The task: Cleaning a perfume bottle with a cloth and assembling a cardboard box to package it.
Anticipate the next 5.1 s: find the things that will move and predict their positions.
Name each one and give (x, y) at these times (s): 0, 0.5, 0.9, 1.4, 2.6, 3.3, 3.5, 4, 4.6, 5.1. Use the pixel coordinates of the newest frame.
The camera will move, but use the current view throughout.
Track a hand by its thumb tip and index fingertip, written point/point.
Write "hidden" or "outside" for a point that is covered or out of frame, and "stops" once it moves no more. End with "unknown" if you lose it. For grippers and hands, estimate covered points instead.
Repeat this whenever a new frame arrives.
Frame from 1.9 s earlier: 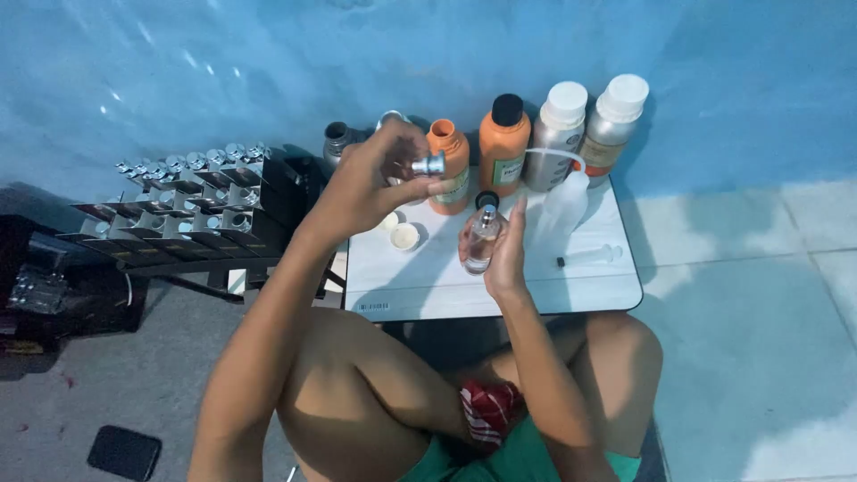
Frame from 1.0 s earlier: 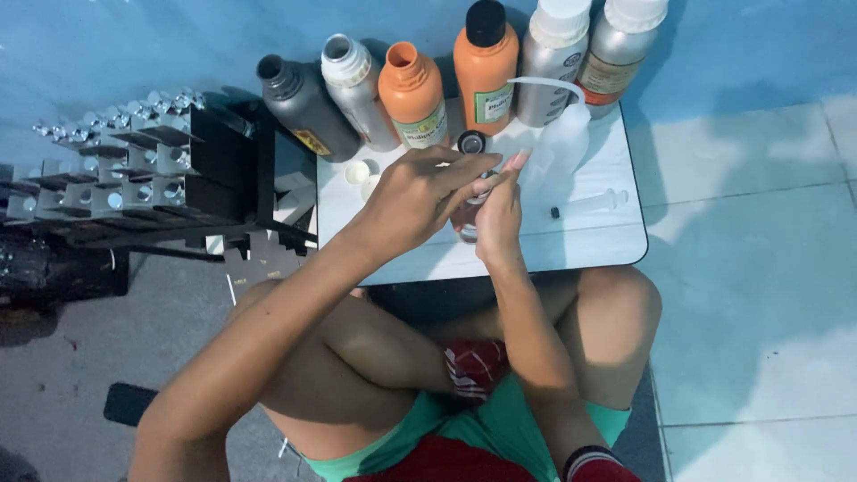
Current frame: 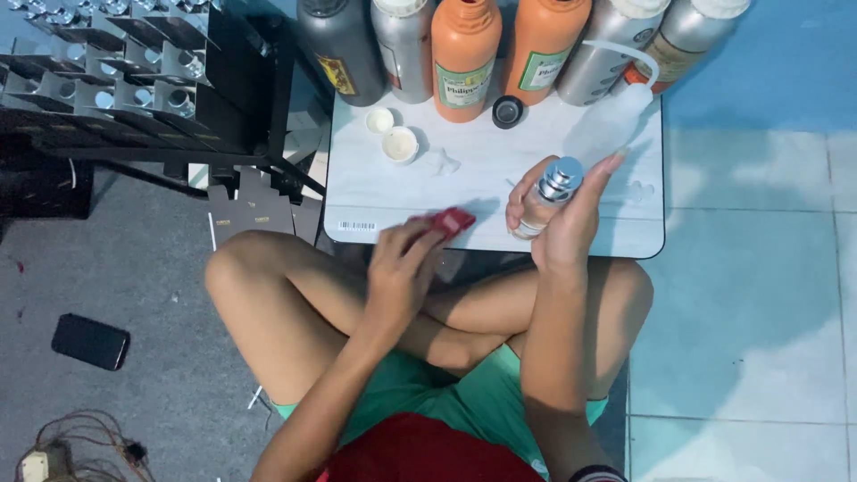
clear glass perfume bottle: (541, 206) (531, 208) (535, 207) (535, 204) (569, 201) (573, 200) (569, 198) (522, 199) (518, 206) (508, 215)
silver perfume cap: (562, 175) (548, 179) (550, 178) (551, 176) (607, 180) (613, 177) (610, 178) (549, 168) (526, 183) (519, 181)
red patterned cloth: (449, 225) (448, 163) (429, 162) (455, 142) (491, 211) (446, 165) (414, 190) (339, 194) (514, 196) (498, 218)
left hand: (440, 246)/(443, 233) (459, 191)/(455, 166) (437, 190)/(430, 166) (464, 169)/(460, 145) (510, 245)/(494, 211) (465, 194)/(443, 164) (430, 221)/(411, 191) (342, 223)/(339, 206) (502, 236)/(494, 194) (480, 247)/(499, 237)
right hand: (627, 167)/(522, 194) (604, 164)/(510, 198) (608, 162)/(514, 199) (609, 160)/(514, 196) (663, 186)/(566, 198) (669, 182)/(572, 194) (661, 183)/(571, 190) (604, 164)/(513, 191) (569, 177)/(498, 152) (592, 199)/(504, 149)

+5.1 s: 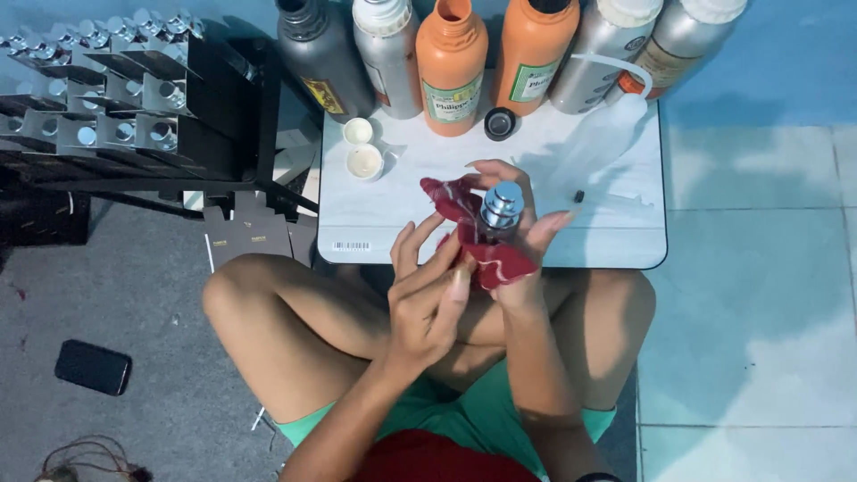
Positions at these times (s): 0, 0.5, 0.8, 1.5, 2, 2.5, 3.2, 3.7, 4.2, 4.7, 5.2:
clear glass perfume bottle: (493, 237) (482, 266) (468, 250) (436, 214) (429, 247) (454, 236) (428, 257) (389, 246) (341, 214) (442, 226) (441, 241)
silver perfume cap: (503, 202) (497, 246) (461, 223) (381, 173) (413, 218) (432, 187) (416, 216) (357, 215) (275, 213) (395, 211) (394, 225)
red patterned cloth: (482, 241) (490, 275) (486, 285) (393, 200) (418, 241) (468, 269) (447, 302) (441, 276) (400, 222) (479, 226) (465, 252)
left hand: (463, 272)/(484, 260) (491, 282)/(478, 223) (484, 285)/(490, 239) (366, 206)/(355, 166) (418, 245)/(429, 236) (486, 270)/(457, 198) (467, 277)/(440, 216) (423, 232)/(386, 209) (316, 250)/(353, 187) (462, 229)/(446, 196) (443, 255)/(428, 228)
right hand: (579, 219)/(489, 166) (561, 256)/(455, 194) (550, 243)/(440, 206) (427, 258)/(441, 186) (455, 268)/(416, 249) (490, 223)/(453, 228) (433, 267)/(418, 229) (514, 246)/(459, 189) (439, 233)/(449, 223) (501, 245)/(490, 207) (425, 339)/(488, 244)

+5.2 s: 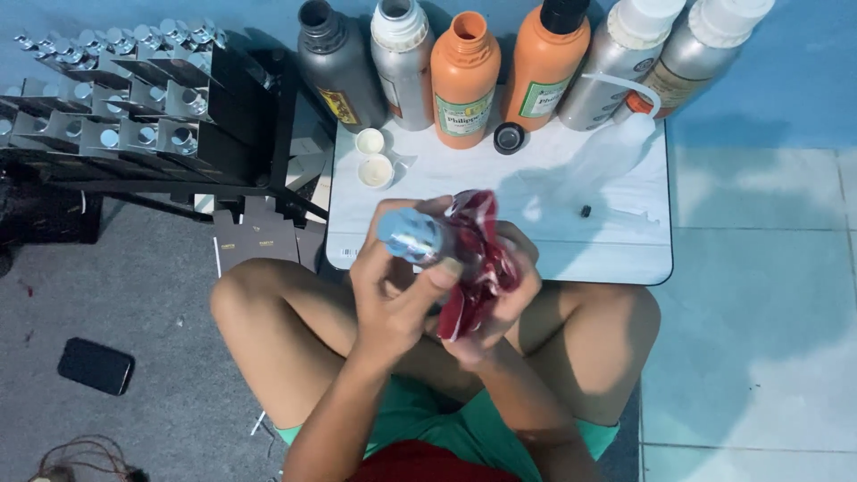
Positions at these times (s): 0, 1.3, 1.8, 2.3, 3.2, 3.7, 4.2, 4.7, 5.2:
clear glass perfume bottle: (455, 252) (400, 292) (420, 295) (438, 278) (412, 267) (364, 243) (386, 249) (420, 268) (470, 293)
silver perfume cap: (408, 234) (384, 264) (437, 283) (461, 264) (393, 216) (318, 186) (368, 213) (415, 229) (474, 261)
red patterned cloth: (478, 262) (522, 277) (519, 287) (511, 307) (463, 272) (476, 255) (420, 268) (450, 289) (513, 264)
left hand: (457, 266)/(443, 238) (371, 296)/(406, 231) (404, 302)/(449, 248) (429, 291)/(459, 237) (390, 260)/(390, 200) (300, 235)/(333, 170) (331, 242)/(396, 192) (382, 253)/(441, 195) (465, 303)/(473, 238)
right hand: (438, 348)/(500, 255) (542, 247)/(525, 248) (504, 291)/(522, 281) (482, 305)/(497, 295) (442, 271)/(452, 264) (479, 246)/(484, 231) (404, 279)/(410, 227) (433, 299)/(450, 250) (509, 277)/(513, 215)

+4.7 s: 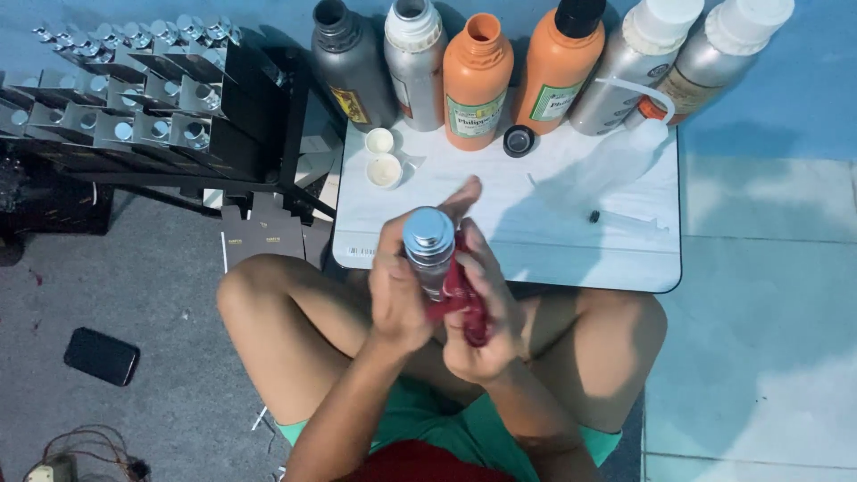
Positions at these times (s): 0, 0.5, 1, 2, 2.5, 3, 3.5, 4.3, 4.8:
clear glass perfume bottle: (433, 272) (480, 298) (443, 284) (435, 288) (479, 263) (462, 288) (472, 306) (478, 309) (459, 317)
silver perfume cap: (428, 233) (485, 266) (448, 253) (474, 248) (515, 254) (495, 247) (495, 261) (503, 269) (521, 305)
red patterned cloth: (461, 293) (524, 270) (535, 290) (536, 319) (509, 316) (555, 317) (562, 302) (569, 313) (568, 364)
left hand: (396, 256)/(454, 200) (475, 308)/(484, 243) (486, 293)/(431, 245) (475, 290)/(426, 259) (504, 294)/(473, 288) (491, 297)/(463, 241) (487, 331)/(479, 255) (456, 301)/(473, 260) (496, 344)/(481, 308)
right hand: (444, 303)/(462, 255) (520, 283)/(526, 221) (505, 295)/(533, 273) (528, 321)/(554, 305) (497, 303)/(516, 289) (550, 312)/(580, 294) (553, 300)/(589, 286) (564, 307)/(589, 290) (543, 363)/(598, 345)

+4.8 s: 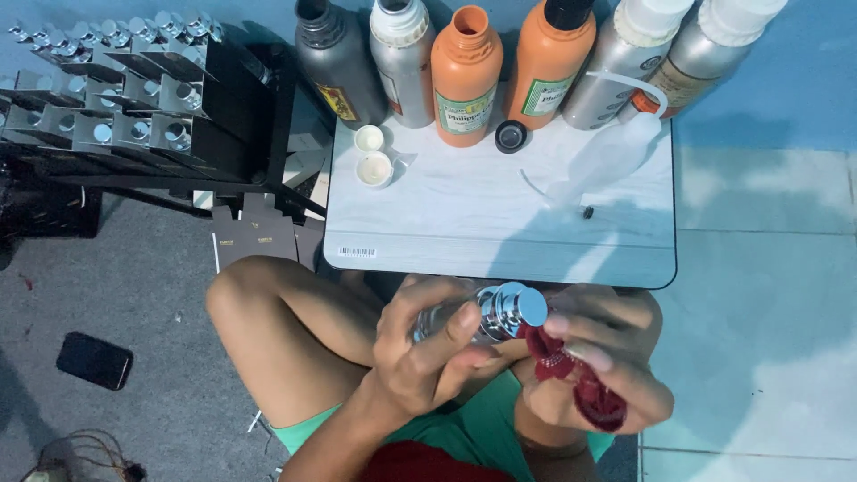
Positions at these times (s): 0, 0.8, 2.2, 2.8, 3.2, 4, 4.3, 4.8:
clear glass perfume bottle: (455, 320) (457, 307) (384, 265) (417, 249) (440, 214) (196, 290) stops
silver perfume cap: (520, 308) (500, 284) (314, 227) (412, 226) (444, 196) (161, 296) stops
red patterned cloth: (568, 371) (560, 327) (470, 287) (504, 241) (520, 231) (429, 349) (441, 350) (463, 352)
flat black cardboard perfume box with white inside: (260, 234) (260, 234) (260, 234) (260, 234) (260, 234) (260, 234) (260, 234) (128, 284)
left hand: (494, 348)/(478, 311) (457, 321)/(456, 263) (355, 279)/(334, 191) (461, 233)/(433, 191) (468, 205)/(445, 174) (176, 351)/(167, 350) (141, 328)/(125, 336) (171, 283)/(158, 291)
right hand: (542, 370)/(598, 352) (558, 328)/(594, 315) (455, 271)/(453, 268) (493, 231)/(496, 218) (503, 229)/(513, 208) (379, 360)/(383, 343) (244, 403)/(243, 387) (160, 336)/(167, 333)

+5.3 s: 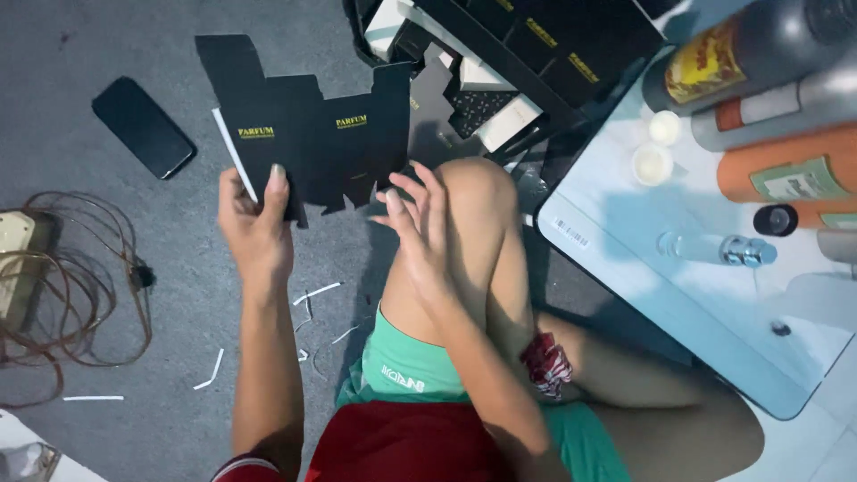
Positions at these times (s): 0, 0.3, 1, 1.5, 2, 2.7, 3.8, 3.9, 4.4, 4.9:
flat black cardboard perfume box with white inside: (315, 141) (451, 211) (645, 291) (665, 327) (700, 323) (671, 346) (685, 333) (682, 331) (668, 317) (670, 313)
left hand: (275, 169)/(263, 170) (384, 240)/(335, 199) (557, 371)/(558, 316) (690, 405)/(668, 378) (684, 346)/(669, 276) (733, 423)/(701, 355) (655, 305)/(632, 275) (652, 303)/(643, 287) (718, 368)/(680, 286) (734, 360)/(750, 316)
right hand: (391, 200)/(419, 166) (518, 278)/(579, 223) outside/(740, 410) (811, 430)/outside (846, 443)/outside outside outside/(852, 391) (853, 432)/(847, 396) (838, 421)/(842, 393) (812, 404)/(823, 398)

